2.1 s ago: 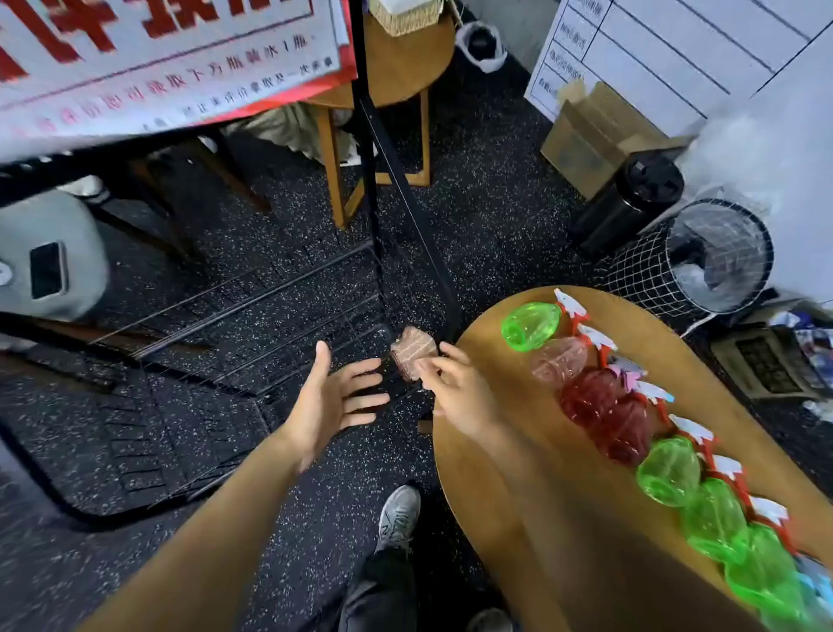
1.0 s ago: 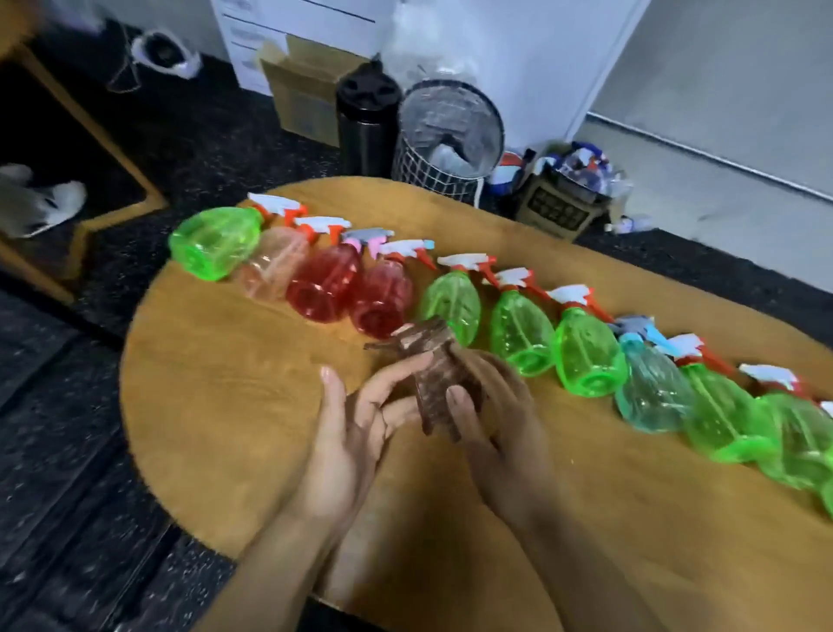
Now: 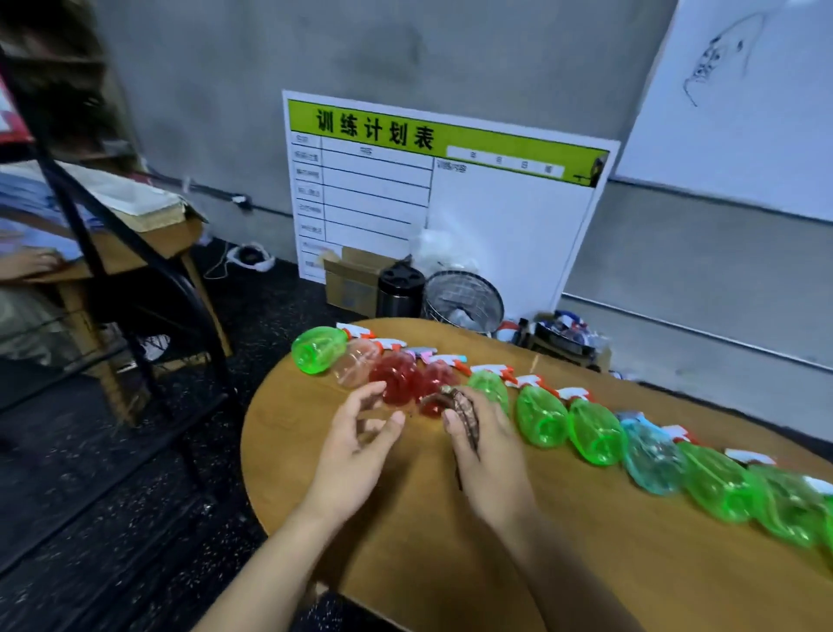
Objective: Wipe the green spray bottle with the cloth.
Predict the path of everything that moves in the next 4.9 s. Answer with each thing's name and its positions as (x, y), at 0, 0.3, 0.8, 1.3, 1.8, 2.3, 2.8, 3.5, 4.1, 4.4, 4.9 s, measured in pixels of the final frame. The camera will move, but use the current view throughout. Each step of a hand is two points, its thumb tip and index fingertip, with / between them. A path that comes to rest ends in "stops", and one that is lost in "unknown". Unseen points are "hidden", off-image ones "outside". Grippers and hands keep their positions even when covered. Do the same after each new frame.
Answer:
brown plaid cloth: (462, 417) (411, 380) (417, 381) (490, 387) (751, 538) (761, 569) (616, 502) (592, 523) (577, 556) outside (596, 571)
green spray bottle: (319, 348) (319, 348) (316, 341) (408, 344) (675, 533) (717, 604) (583, 552) (579, 577) (549, 599) (532, 570) (566, 598)
left hand: (402, 418)/(391, 386) (325, 357)/(302, 326) (324, 341)/(296, 325) (420, 380)/(385, 331) outside/(659, 499) (737, 627)/(691, 531) (566, 528)/(571, 499) (562, 547)/(566, 516) (526, 571)/(542, 537) (504, 561)/(530, 533) outside/(566, 536)
right hand: (450, 410)/(451, 389) (397, 373)/(401, 355) (406, 380)/(408, 362) (488, 380)/(484, 374) (762, 542)/(712, 511) (772, 591)/(726, 545) (638, 516)/(624, 468) (611, 550)/(599, 503) (603, 587)/(589, 528) outside/(514, 624) (625, 596)/(611, 547)

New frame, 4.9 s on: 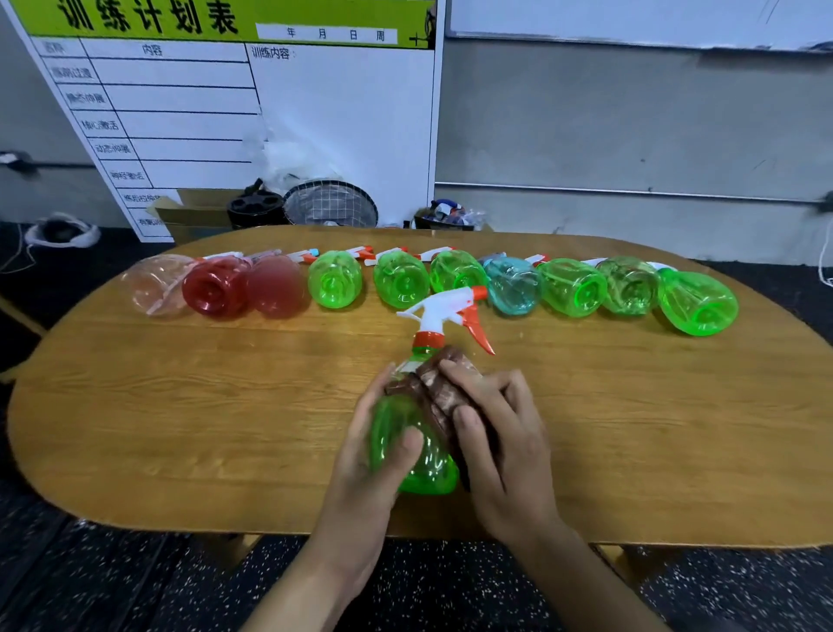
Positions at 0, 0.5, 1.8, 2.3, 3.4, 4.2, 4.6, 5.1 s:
brown plaid cloth: (440, 388) (449, 379) (405, 437) (446, 384) (439, 380) (406, 452) (453, 382) (459, 374)
green spray bottle: (416, 430) (420, 428) (394, 409) (412, 432) (422, 441) (401, 412) (429, 442) (440, 437)
left hand: (440, 442)/(409, 369) (390, 415)/(393, 367) (355, 397)/(378, 360) (432, 437)/(410, 375) (395, 423)/(416, 385) (368, 394)/(387, 364) (428, 421)/(433, 384) (417, 416)/(425, 371)
right hand: (469, 400)/(453, 360) (453, 396)/(447, 347) (387, 479)/(371, 426) (456, 396)/(446, 353) (456, 386)/(440, 352) (383, 486)/(368, 445) (472, 390)/(458, 356) (479, 378)/(464, 347)

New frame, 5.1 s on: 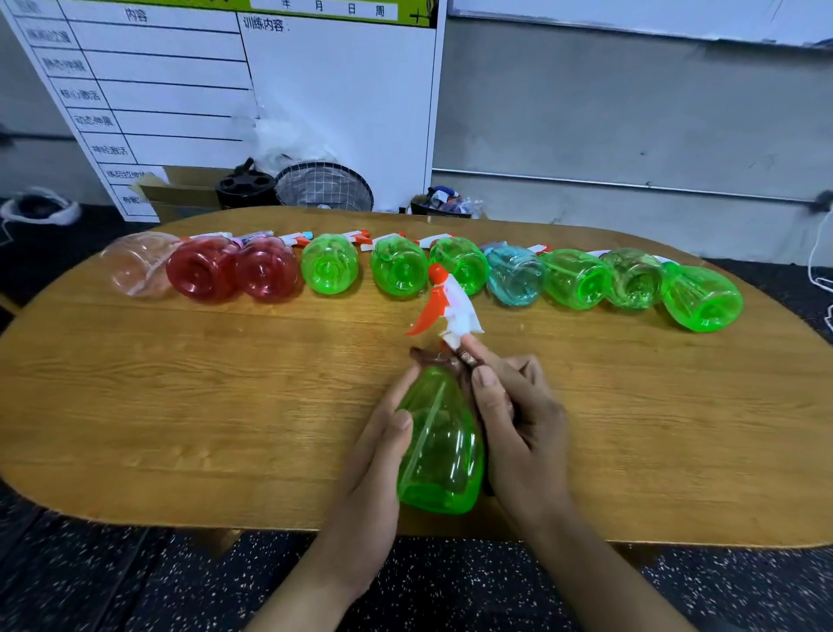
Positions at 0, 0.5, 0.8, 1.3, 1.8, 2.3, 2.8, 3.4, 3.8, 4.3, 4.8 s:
brown plaid cloth: (462, 367) (434, 396) (405, 432) (427, 397) (455, 371) (465, 364) (402, 440) (395, 445) (413, 418) (460, 379) (475, 366)
green spray bottle: (441, 434) (415, 432) (399, 402) (407, 427) (423, 434) (433, 424) (397, 399) (388, 397) (402, 415) (429, 437) (441, 425)
left hand: (419, 412)/(426, 364) (389, 398)/(409, 356) (373, 380)/(390, 346) (377, 390)/(399, 355) (417, 405)/(416, 366) (413, 414)/(418, 361) (355, 386)/(380, 345) (355, 387)/(372, 347) (371, 388)/(396, 357) (403, 406)/(434, 382) (424, 422)/(425, 368)
right hand: (484, 373)/(468, 339) (437, 405)/(422, 365) (388, 465)/(374, 425) (432, 408)/(419, 368) (463, 376)/(447, 345) (477, 364)/(462, 326) (384, 470)/(372, 429) (372, 475)/(357, 433) (408, 439)/(395, 396) (471, 377)/(452, 350) (490, 363)/(471, 333)

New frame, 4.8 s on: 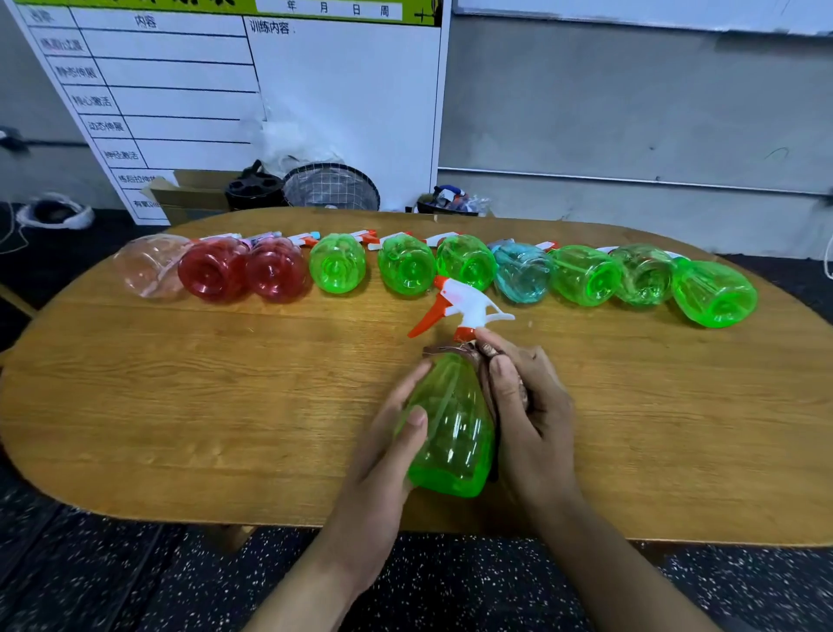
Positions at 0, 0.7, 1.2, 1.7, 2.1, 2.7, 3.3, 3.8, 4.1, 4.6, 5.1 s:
brown plaid cloth: (484, 362) (466, 372) (445, 401) (408, 439) (469, 377) (442, 395) (456, 383) (477, 364) (417, 426) (475, 372) (471, 360)
green spray bottle: (452, 421) (438, 427) (421, 419) (402, 390) (431, 418) (418, 402) (431, 418) (444, 420) (405, 384) (430, 414) (442, 416)
left hand: (434, 418)/(435, 364) (411, 400)/(441, 366) (394, 390)/(417, 356) (367, 374)/(383, 342) (473, 438)/(430, 355) (399, 388)/(405, 343) (411, 400)/(431, 360) (417, 398)/(437, 366) (374, 373)/(392, 344) (451, 407)/(427, 358) (422, 399)/(431, 355)
right hand: (499, 359)/(480, 330) (473, 376)/(459, 346) (443, 406)/(432, 371) (387, 463)/(375, 424) (478, 375)/(463, 343) (441, 400)/(430, 358) (459, 388)/(450, 351) (482, 365)/(470, 335) (395, 448)/(388, 403) (478, 367)/(461, 336) (484, 360)/(470, 326)

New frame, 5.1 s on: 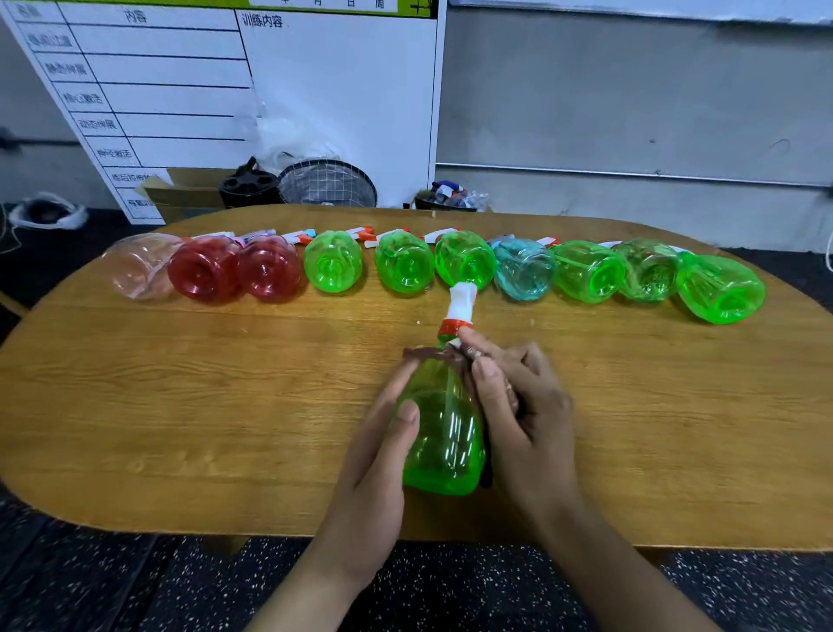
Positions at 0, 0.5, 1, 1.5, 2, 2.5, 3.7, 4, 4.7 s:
brown plaid cloth: (471, 362) (440, 398) (410, 451) (407, 441) (472, 377) (480, 360) (470, 372) (413, 435) (490, 377)
green spray bottle: (441, 421) (428, 425) (410, 394) (408, 394) (433, 433) (449, 427) (437, 430) (409, 392) (432, 411)
left hand: (420, 404)/(429, 357) (402, 397)/(425, 364) (378, 383)/(394, 344) (376, 386)/(393, 349) (447, 418)/(449, 379) (421, 419)/(431, 362) (415, 403)/(447, 382) (374, 383)/(391, 343) (430, 408)/(415, 348)
right hand: (485, 362)/(470, 326) (440, 402)/(428, 366) (381, 476)/(371, 438) (391, 464)/(378, 421) (468, 378)/(450, 348) (489, 359)/(471, 327) (474, 377)/(462, 344) (393, 453)/(390, 409) (501, 362)/(489, 326)

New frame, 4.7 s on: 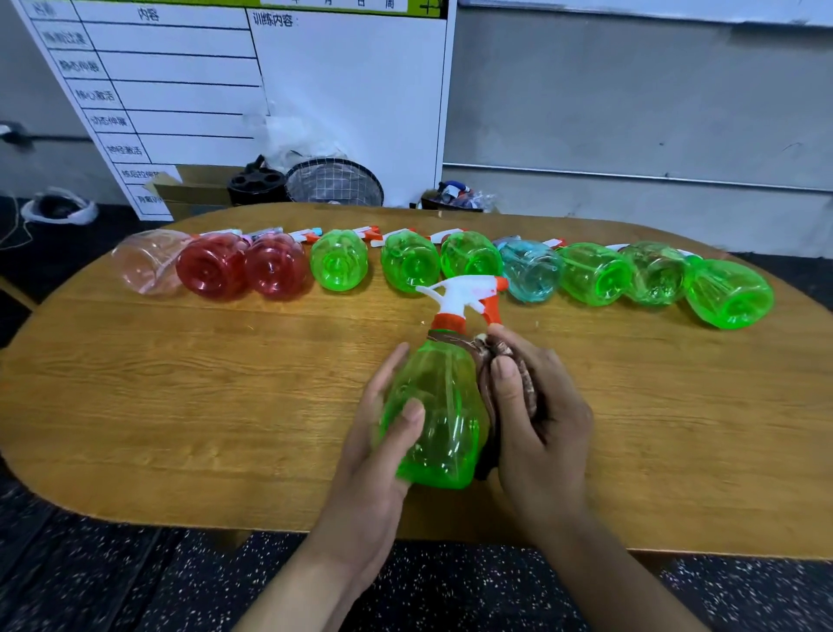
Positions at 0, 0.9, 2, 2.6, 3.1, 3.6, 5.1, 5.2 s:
brown plaid cloth: (495, 378) (474, 372) (433, 406) (482, 377) (468, 387) (471, 379) (495, 380) (500, 377)
green spray bottle: (436, 410) (434, 426) (408, 397) (427, 401) (424, 414) (428, 425) hidden (440, 412)
left hand: (434, 408)/(420, 347) (423, 402)/(438, 375) (381, 377)/(394, 335) (411, 388)/(406, 337) (423, 402)/(420, 355) (423, 405)/(438, 378) unknown
right hand: (506, 363)/(495, 328) (474, 377)/(461, 342) (429, 408)/(420, 369) (483, 367)/(474, 343) (464, 389)/(454, 350) (472, 383)/(457, 346) (503, 362)/(490, 329) (505, 358)/(496, 328)

